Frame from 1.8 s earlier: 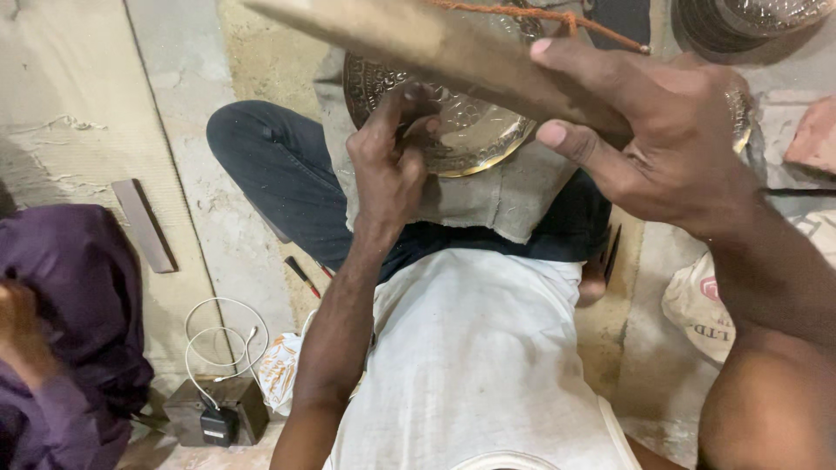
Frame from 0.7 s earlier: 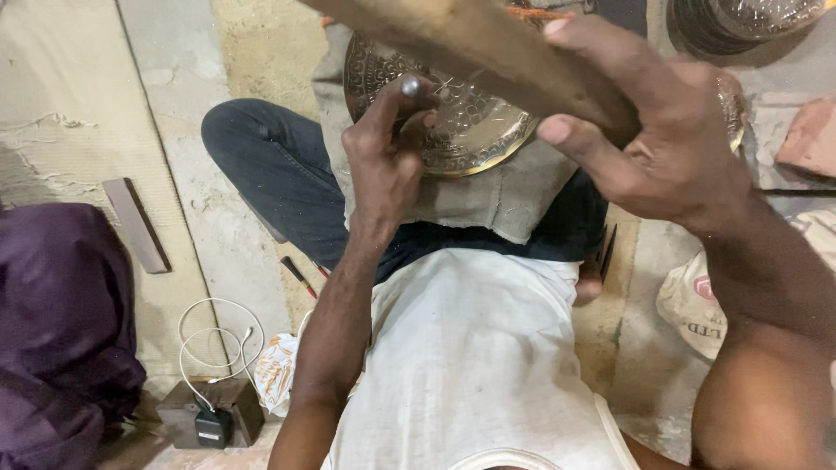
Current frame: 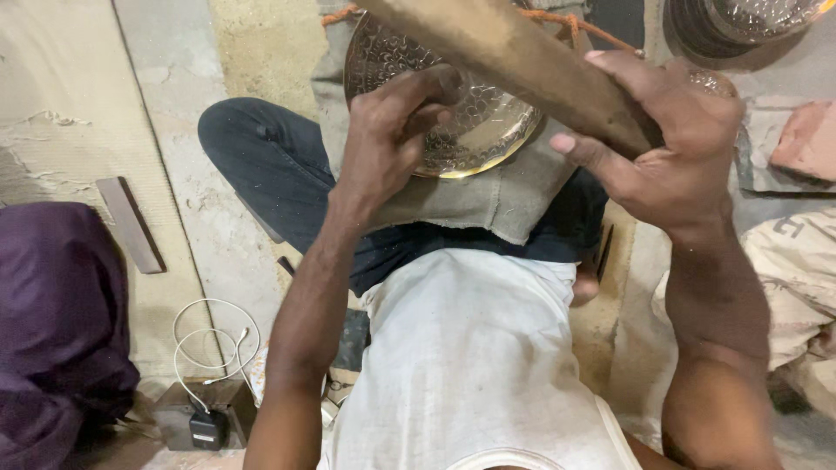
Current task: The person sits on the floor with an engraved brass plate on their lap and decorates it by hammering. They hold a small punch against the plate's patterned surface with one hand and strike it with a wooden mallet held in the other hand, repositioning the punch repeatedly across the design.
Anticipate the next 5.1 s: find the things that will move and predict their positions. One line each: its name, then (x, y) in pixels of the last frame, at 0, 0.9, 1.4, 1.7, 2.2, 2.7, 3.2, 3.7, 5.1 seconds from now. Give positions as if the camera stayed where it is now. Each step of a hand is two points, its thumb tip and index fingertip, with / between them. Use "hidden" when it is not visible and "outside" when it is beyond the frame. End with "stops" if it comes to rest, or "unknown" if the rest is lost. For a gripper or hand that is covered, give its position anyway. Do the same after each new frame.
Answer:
wooden mallet stick: (509, 55) (564, 35) (531, 50) (509, 62) (529, 54) (641, 103) (608, 175) (602, 171) (615, 165)
small metal punch: (451, 89) (455, 79) (460, 75) (459, 74) (456, 70) (483, 101) (501, 150) (500, 130) (498, 132)
left hand: (434, 103)/(456, 82) (434, 107)/(461, 74) (440, 107)/(465, 74) (445, 106)/(464, 80) (442, 103)/(459, 74) (455, 120)/(486, 94) (471, 149)/(515, 141) (470, 125)/(500, 127) (459, 129)/(502, 115)
right hand: (552, 145)/(603, 68) (557, 140)/(594, 74) (556, 140)/(594, 81) (551, 152)/(586, 94) (546, 142)/(584, 89) (566, 215)/(578, 177) (532, 252)/(534, 237) (530, 249)/(534, 242) (522, 246)/(534, 225)

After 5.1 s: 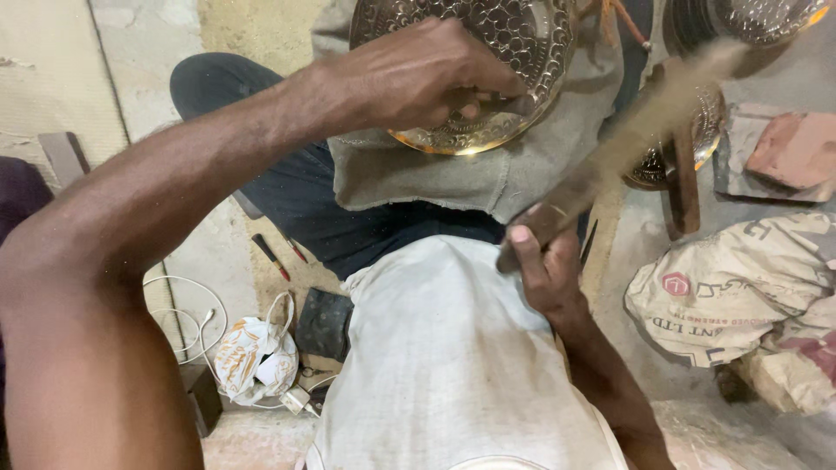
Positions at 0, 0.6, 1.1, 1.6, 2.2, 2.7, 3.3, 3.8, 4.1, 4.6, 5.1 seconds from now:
wooden mallet stick: (624, 150) (651, 158) (555, 136) (647, 86) (581, 83) (529, 90) (527, 85) (682, 76) (611, 76) (614, 59) (545, 64)
small metal punch: (513, 104) (513, 115) (505, 94) (479, 67) (480, 66) hidden hidden (496, 78) (484, 68) stops
left hand: (472, 98)/(520, 86) (466, 103)/(510, 105) (466, 106)/(508, 78) (461, 103)/(478, 50) (458, 97)/(475, 53) (453, 95)/(478, 53) (460, 100)/(474, 78) (469, 106)/(493, 61) (474, 102)/(485, 55) (467, 101)/(482, 61) (470, 99)/(473, 78)
right hand: (524, 227)/(535, 207) (537, 236)/(542, 217) (519, 235)/(527, 215) (578, 170)/(598, 137) (566, 189)/(595, 150) (563, 188)/(592, 141) (556, 193)/(576, 151) (651, 123)/(697, 55) (617, 147)/(658, 76) (603, 123)/(656, 34) (601, 144)/(633, 77)

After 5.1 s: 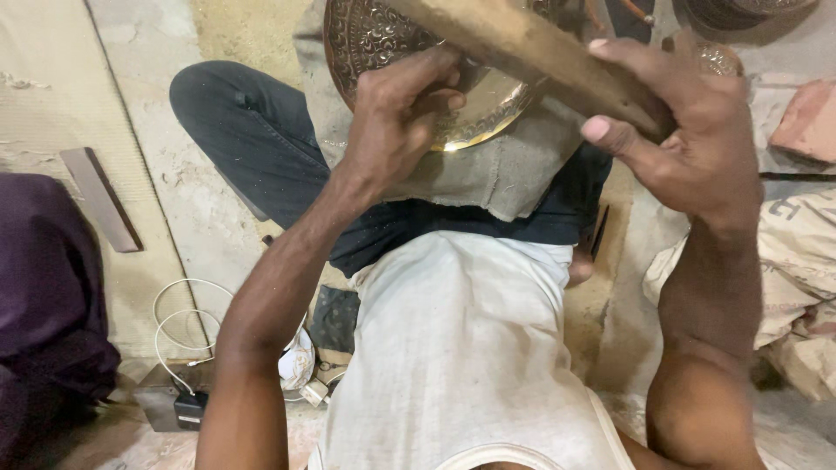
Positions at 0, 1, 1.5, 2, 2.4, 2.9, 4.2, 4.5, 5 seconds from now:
wooden mallet stick: (529, 52) (542, 49) (593, 31) (571, 28) (621, 35) (626, 38) (550, 2) (468, 18) (477, 9)
small metal punch: (468, 63) (469, 63) (467, 56) (470, 51) (468, 51) (468, 52) (433, 58) (430, 69) (440, 59)
left hand: (457, 92)/(457, 71) (453, 94)/(470, 54) (463, 94)/(465, 49) (456, 88)/(462, 41) (457, 82)/(464, 44) (452, 82)/(465, 45) (442, 85)/(446, 47) (437, 89)/(445, 59) (442, 87)/(446, 66)
right hand: (592, 132)/(621, 60) (591, 129)/(619, 60) (617, 98)/(651, 19) (588, 91)/outside (609, 108)/(638, 29) (593, 105)/(619, 7) (615, 49)/outside (602, 64)/outside (607, 58)/outside

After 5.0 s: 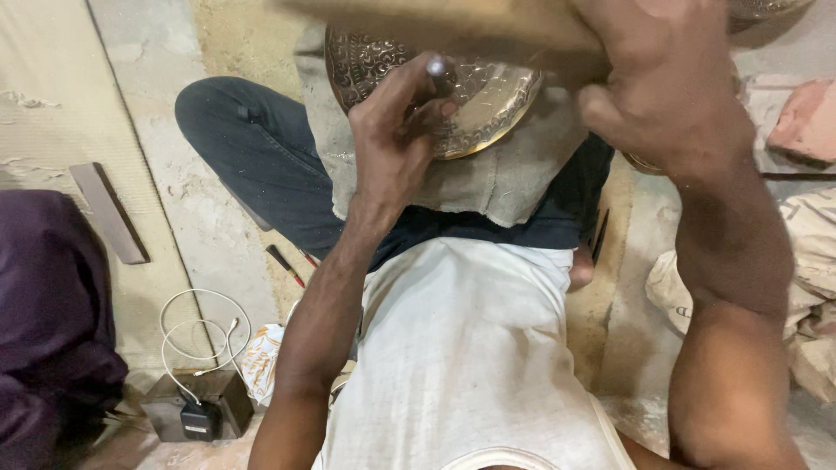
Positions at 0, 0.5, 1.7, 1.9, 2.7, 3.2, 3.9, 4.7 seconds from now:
wooden mallet stick: (470, 26) (469, 29) (601, 57) (577, 101) (582, 99) (565, 96) (639, 97) (584, 88)
small metal punch: (436, 73) (439, 73) (424, 42) (490, 68) (487, 65) (491, 58) (491, 60) (480, 75)
left hand: (439, 99)/(442, 80) (437, 105)/(445, 65) (447, 77)/(449, 29) (462, 85)/(493, 51) (461, 90)/(487, 57) (460, 87)/(475, 60) (454, 87)/(489, 40) (454, 99)/(486, 62)
right hand: (596, 70)/(563, 9) (584, 82)/(562, 10) (560, 124)/(609, 63) (559, 183)/(575, 148) (562, 194)/(579, 173) (556, 185)/(591, 153) (556, 192)/(585, 163) (544, 192)/(560, 173)

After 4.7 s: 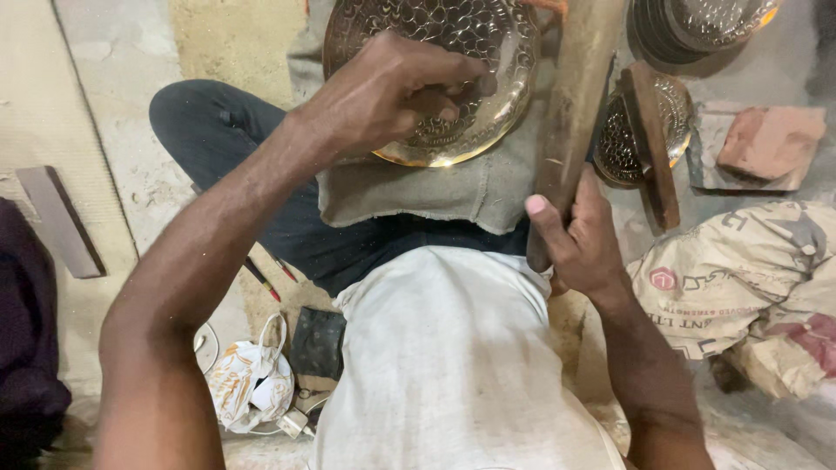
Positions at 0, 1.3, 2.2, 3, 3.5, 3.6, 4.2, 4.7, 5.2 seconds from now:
wooden mallet stick: (575, 104) (543, 118) (521, 121) (706, 127) (710, 53) (532, 54) (622, 50) (520, 56) (562, 53)
small metal punch: (479, 86) (482, 94) (479, 94) (459, 41) (475, 62) stops
left hand: (453, 109)/(486, 74) (447, 113)/(482, 79) (447, 110)/(487, 79) (444, 80)/(458, 43) (446, 88)/(469, 48) (445, 83)/(470, 48) (453, 96)/(473, 53) (450, 87)/(475, 49) (437, 87)/(473, 50)
right hand: (537, 203)/(550, 186) (529, 213)/(536, 189) (524, 215)/(522, 208) (591, 180)/(604, 150) (592, 82)/(626, 65) (599, 77)/(615, 57) (578, 98)/(594, 76) (558, 81)/(576, 70) (570, 102)/(587, 84)

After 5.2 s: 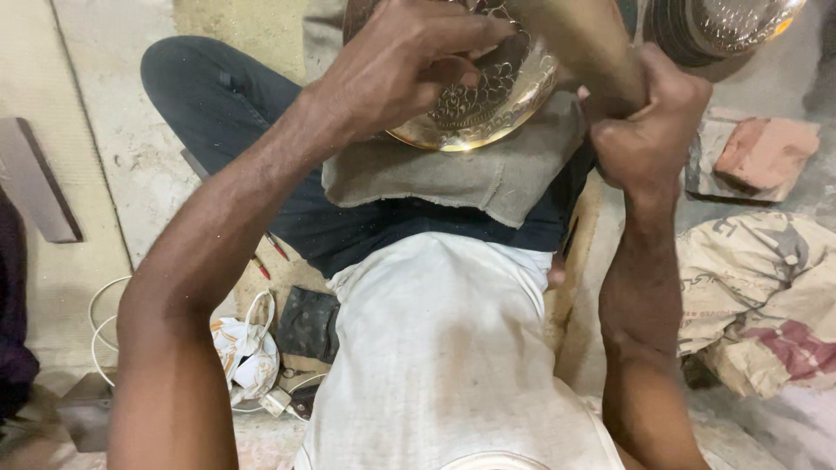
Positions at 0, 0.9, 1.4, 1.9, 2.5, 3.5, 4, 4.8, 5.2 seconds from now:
wooden mallet stick: (588, 46) (731, 127) (588, 69) (588, 44) (574, 52) (597, 56) (559, 63) (523, 30) (528, 23)
small metal punch: (509, 47) (523, 29) hidden hidden hidden (511, 26) (432, 70) (427, 70) (424, 66)
left hand: (460, 69)/(503, 33) (491, 62)/(504, 34) (491, 74)/(533, 41) (480, 70)/(508, 30) (482, 65)/(519, 30) (476, 49)/(500, 22) (458, 84)/(451, 47) (464, 77)/(452, 68) (450, 77)/(448, 73)
right hand: (589, 97)/(609, 80) (571, 112)/(605, 97) (604, 132)/(615, 109) (611, 83)/(624, 76) (606, 103)/(625, 81) (587, 113)/(623, 90) (580, 127)/(625, 55) (584, 107)/(586, 12) (571, 99)/(578, 29)

